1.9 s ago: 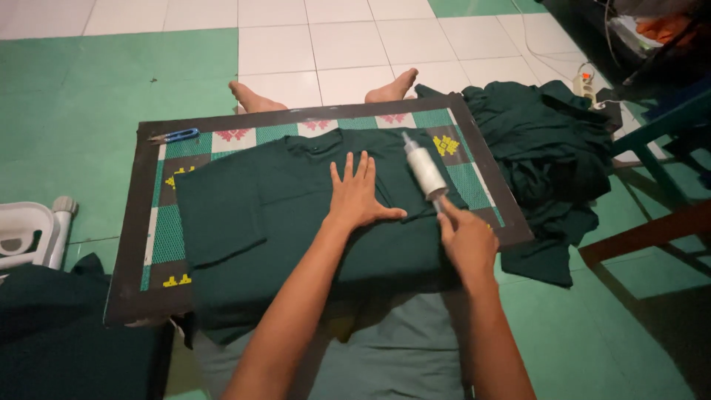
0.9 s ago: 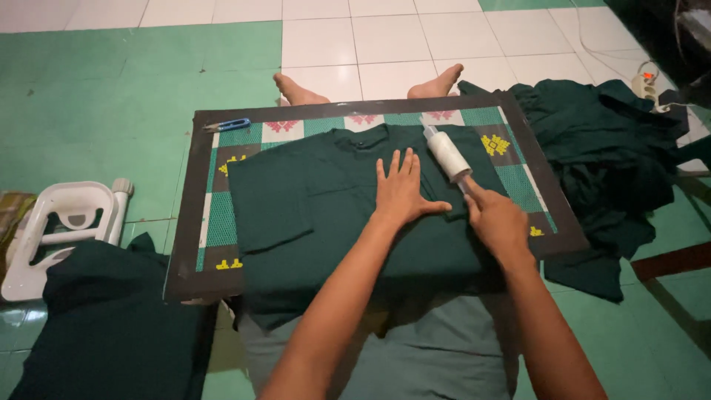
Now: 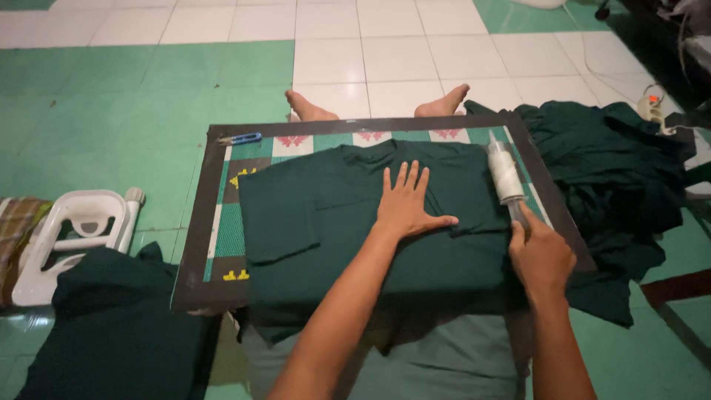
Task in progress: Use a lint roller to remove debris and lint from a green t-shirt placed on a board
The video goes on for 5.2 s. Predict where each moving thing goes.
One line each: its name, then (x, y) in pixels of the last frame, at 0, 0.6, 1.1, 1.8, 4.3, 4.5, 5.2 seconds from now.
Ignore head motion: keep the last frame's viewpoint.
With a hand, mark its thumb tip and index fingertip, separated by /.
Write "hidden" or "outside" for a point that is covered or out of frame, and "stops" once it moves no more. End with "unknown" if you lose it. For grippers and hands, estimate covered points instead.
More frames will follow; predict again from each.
white lint roller with clear handle: (508, 183) (362, 212) (216, 226) (217, 228) (217, 228) (217, 228) (210, 229)
dark green t-shirt: (372, 228) (372, 228) (381, 228) (391, 228) stops
left hand: (457, 219)/(429, 166) (355, 209)/(368, 215) (239, 229)/(203, 229) (268, 218)/(219, 195) (317, 226)/(298, 198) (315, 224)/(298, 202) (226, 239)/(201, 217)
right hand: (512, 225)/(515, 204) (394, 267)/(392, 243) (447, 226)/(450, 205) (560, 184)/(556, 170) unknown

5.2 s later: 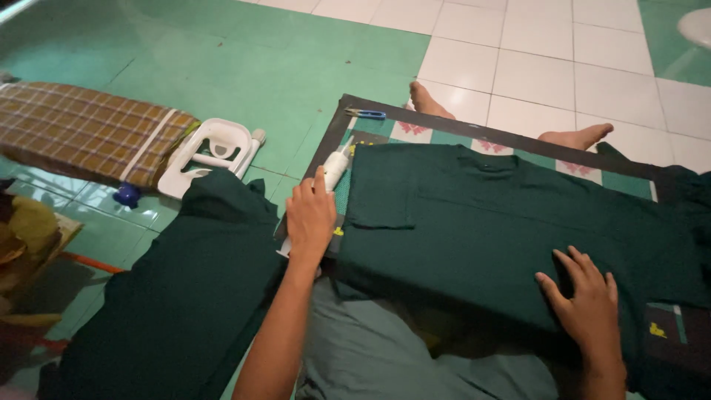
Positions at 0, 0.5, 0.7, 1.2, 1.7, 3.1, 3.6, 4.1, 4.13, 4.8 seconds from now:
white lint roller with clear handle: (328, 180) (307, 181) (295, 166) (343, 157) (367, 165) stops
dark green t-shirt: (483, 239) (483, 239) (483, 239) (483, 239) (483, 239) (480, 244) (479, 276) (475, 287) (477, 286) (480, 296)
left hand: (332, 195)/(320, 168) (313, 188)/(300, 167) (292, 173)/(286, 152) (346, 171)/(326, 145) (378, 192)/(356, 157) (342, 171)/(347, 164) (352, 181)/(341, 172) (361, 252)/(344, 246) (360, 251)/(344, 248) (344, 275)/(348, 269)
right hand: (539, 277)/(555, 252) (539, 275)/(556, 253) (538, 273)/(554, 253) (542, 269)/(555, 252) (563, 239)/(565, 216) (605, 360)/(590, 347) outside/(593, 399) (626, 332)/(638, 333) (627, 331)/(636, 332) (644, 396)/(641, 369)

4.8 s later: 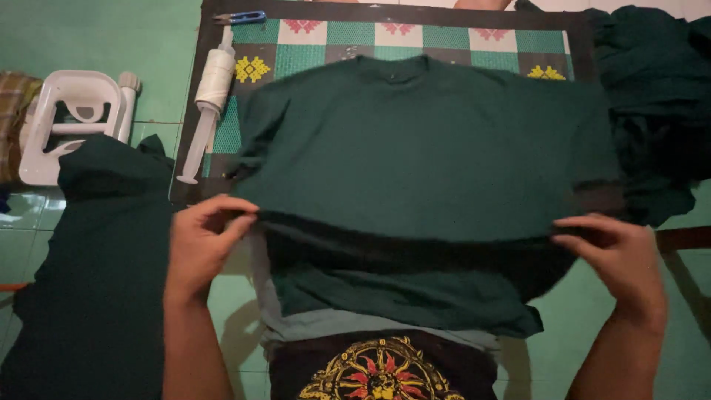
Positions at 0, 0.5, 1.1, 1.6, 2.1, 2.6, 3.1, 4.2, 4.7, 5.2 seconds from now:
dark green t-shirt: (405, 200) (460, 182) outside (438, 126) (432, 142) (416, 148) (433, 156) (471, 131) (435, 117) (418, 118)
left hand: (255, 220)/(257, 213) (189, 85)/(159, 39) outside (249, 174)/(260, 167) (282, 170)/(284, 163) (291, 112)/(289, 94) (264, 219)/(279, 202) (287, 43)/(282, 57) (306, 34)/(294, 26) (363, 84)/(327, 50)
right hand: (560, 246)/(558, 223) (699, 138)/outside outside (618, 200)/(605, 190) (572, 181)/(573, 168) (513, 98)/(520, 71) (598, 228)/(592, 203) (641, 73)/(635, 73) (560, 54)/(576, 47) (506, 77)/(531, 54)

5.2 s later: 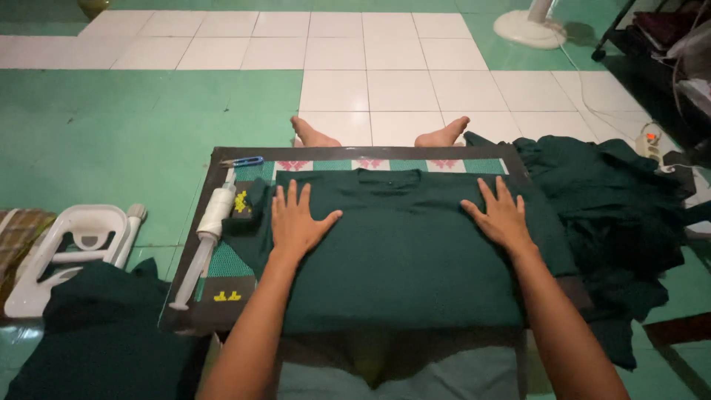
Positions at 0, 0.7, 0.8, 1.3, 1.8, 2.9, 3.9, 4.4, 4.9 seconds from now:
white lint roller with clear handle: (211, 227) (211, 227) (211, 227) (191, 218) (228, 204) (298, 188) (334, 174) (348, 197) (364, 175)
left hand: (341, 212)/(310, 187) (336, 209)/(317, 182) (321, 202)/(301, 180) (208, 218)/(182, 218) (220, 196)/(231, 209) (283, 169)/(313, 174) (339, 193)/(322, 172) (289, 204)/(284, 187) (286, 209)/(278, 186)
right hand: (461, 199)/(478, 181) (448, 202)/(461, 174) (439, 211)/(454, 182) (436, 214)/(452, 178) (327, 301)/(320, 246) (401, 200)/(415, 168) (375, 210)/(372, 195) (387, 215)/(385, 210) (402, 207)/(401, 201)

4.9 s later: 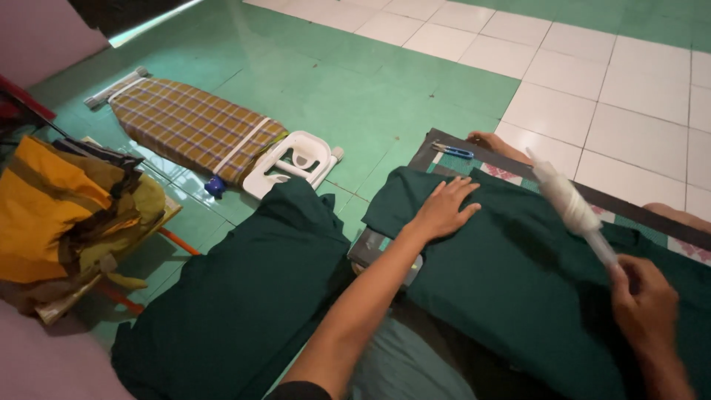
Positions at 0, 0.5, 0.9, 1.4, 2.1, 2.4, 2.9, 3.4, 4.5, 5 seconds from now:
white lint roller with clear handle: (579, 217) (546, 246) (569, 219) (511, 228) (427, 219) (445, 197) (427, 220) (432, 206) (508, 206) (494, 218)
left hand: (478, 211)/(478, 186) (478, 291)/(465, 245) (475, 295)/(461, 247) (476, 297)/(448, 239) (428, 277)/(393, 229) (424, 276)/(390, 228) (425, 269)/(392, 222) (425, 271)/(392, 224) stops
right hand: (610, 269)/(609, 262) (585, 284)/(592, 286) (600, 265)/(606, 266) (542, 269)/(550, 270) (466, 243)/(472, 239) (480, 231)/(487, 232) (472, 239)/(473, 241) (479, 237)/(480, 238) (547, 248)/(557, 249) (544, 251)/(551, 251)

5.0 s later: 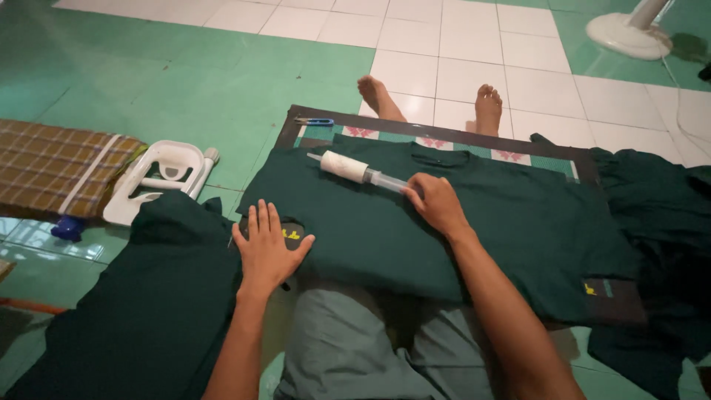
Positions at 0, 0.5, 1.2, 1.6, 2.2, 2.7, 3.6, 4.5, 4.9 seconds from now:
white lint roller with clear handle: (359, 172) (357, 173) (358, 185) (378, 150) (374, 153) (423, 194) (432, 172) (438, 162) (435, 165)
left hand: (313, 241)/(271, 208) (314, 239)/(273, 207) (312, 237)/(273, 206) (312, 238)/(274, 206) (333, 216)/(304, 172) (373, 208)/(357, 179) stops
right hand: (404, 189)/(410, 187) (403, 190)/(408, 187) (403, 193)/(410, 190) (415, 181)/(424, 182) (414, 181)/(424, 183) (470, 208)/(477, 207) (477, 201)/(485, 203) (481, 193)/(489, 200) (480, 195)/(488, 200)

